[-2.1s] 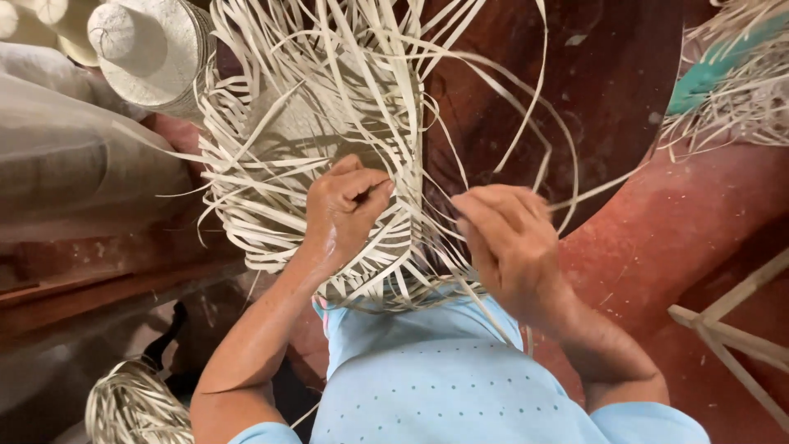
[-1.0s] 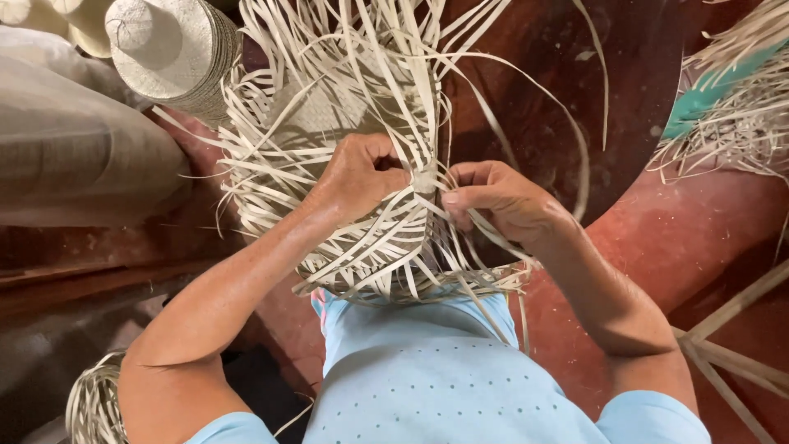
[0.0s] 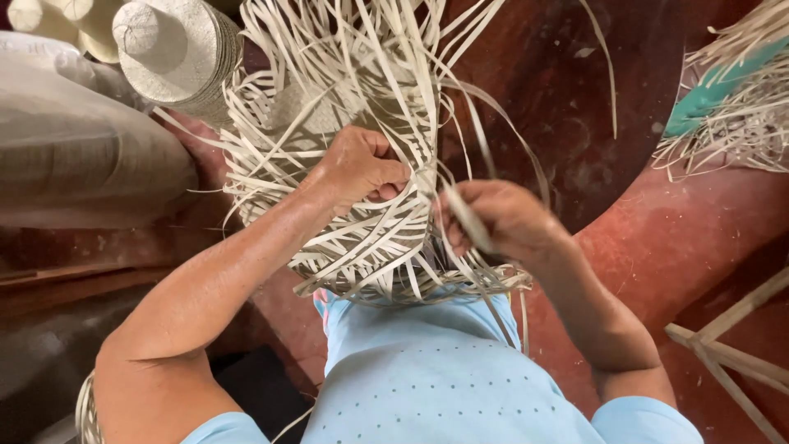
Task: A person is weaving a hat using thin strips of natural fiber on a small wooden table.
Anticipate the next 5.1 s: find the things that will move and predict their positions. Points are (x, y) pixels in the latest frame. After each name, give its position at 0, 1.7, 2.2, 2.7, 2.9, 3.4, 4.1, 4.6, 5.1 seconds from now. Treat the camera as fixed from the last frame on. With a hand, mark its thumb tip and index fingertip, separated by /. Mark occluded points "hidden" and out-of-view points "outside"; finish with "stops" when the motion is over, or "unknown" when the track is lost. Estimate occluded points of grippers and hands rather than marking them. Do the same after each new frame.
left hand: (407, 178)/(392, 177) (417, 181)/(411, 188) (423, 175)/(409, 182) (425, 161)/(403, 172) (438, 161)/(410, 169) (424, 154)/(403, 175) (413, 221)/(398, 225) (428, 171)/(394, 169) (419, 172)/(403, 188)
right hand: (461, 209)/(438, 215) (762, 164)/(760, 161) (436, 204)/(431, 194) (447, 164)/(434, 148) (438, 157)/(424, 138) (420, 196)/(413, 191) (419, 212)/(445, 182) (407, 236)/(442, 194) (400, 229)/(433, 176)

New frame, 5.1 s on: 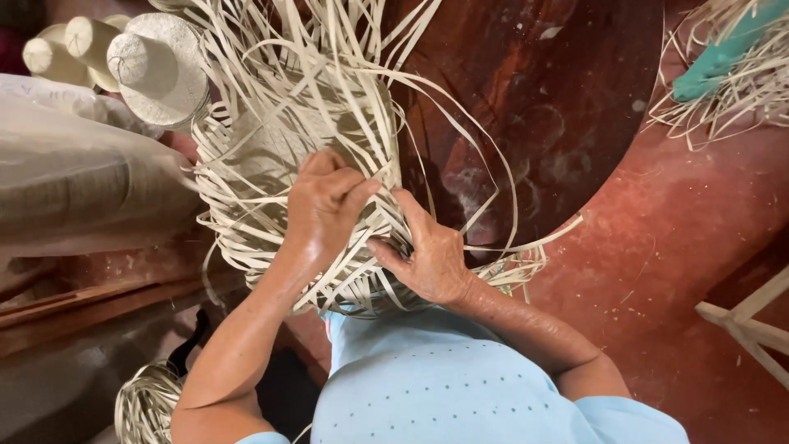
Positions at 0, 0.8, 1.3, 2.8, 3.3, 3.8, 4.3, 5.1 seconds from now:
left hand: (377, 184)/(364, 201) (370, 196)/(370, 203) (364, 195)/(376, 193) (382, 187)/(381, 180) (385, 189)/(384, 184) (383, 186)/(385, 182) (385, 189)/(368, 206) (384, 181)/(378, 196)
right hand: (367, 242)/(395, 186) (385, 178)/(362, 170) (363, 179)/(356, 183) (405, 207)/(406, 207) (407, 209)/(405, 209) (407, 212)/(405, 211) (402, 169)/(368, 148) (400, 207)/(398, 200)

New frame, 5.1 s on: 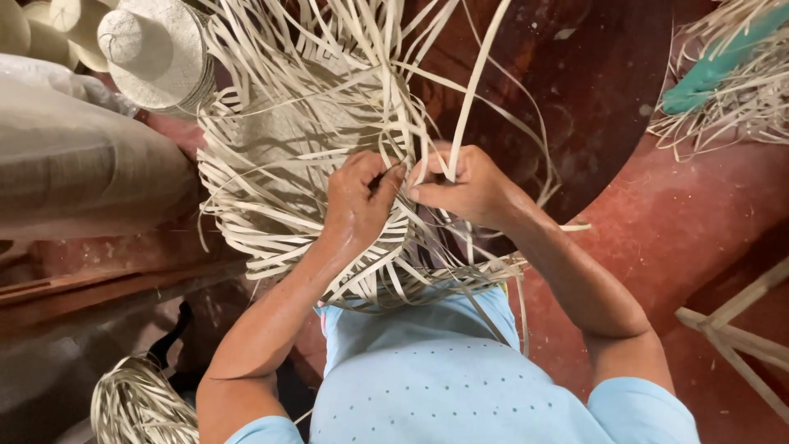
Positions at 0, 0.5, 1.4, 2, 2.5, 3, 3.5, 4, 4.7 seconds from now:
right hand: (413, 196)/(412, 189) (418, 197)/(420, 200) (416, 157)/(398, 145) (401, 156)/(398, 144) (447, 194)/(448, 189) (424, 184)/(416, 183) (415, 146)/(401, 135) (386, 149)/(392, 142) (471, 178)/(486, 163)

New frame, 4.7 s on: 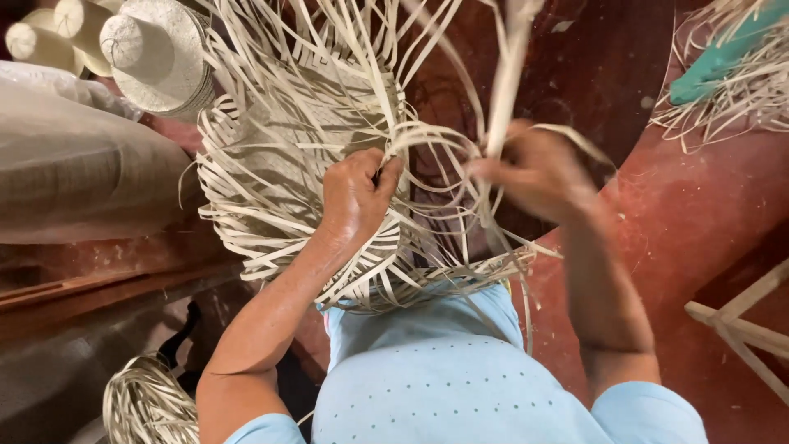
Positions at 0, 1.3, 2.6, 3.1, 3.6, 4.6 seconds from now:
partly woven straw hat: (308, 153) (312, 143) (352, 118) (374, 98) (370, 110) (366, 112)
left hand: (398, 165)/(379, 186) outside (281, 44)/outside (222, 51)/(168, 27) (326, 192)/(274, 145) (402, 222)/(381, 130)
right hand: (469, 176)/(485, 160) (458, 230)/(446, 240) (475, 240)/(478, 239) (475, 223)/(481, 225) (465, 228)/(467, 216) (420, 243)/(481, 171)

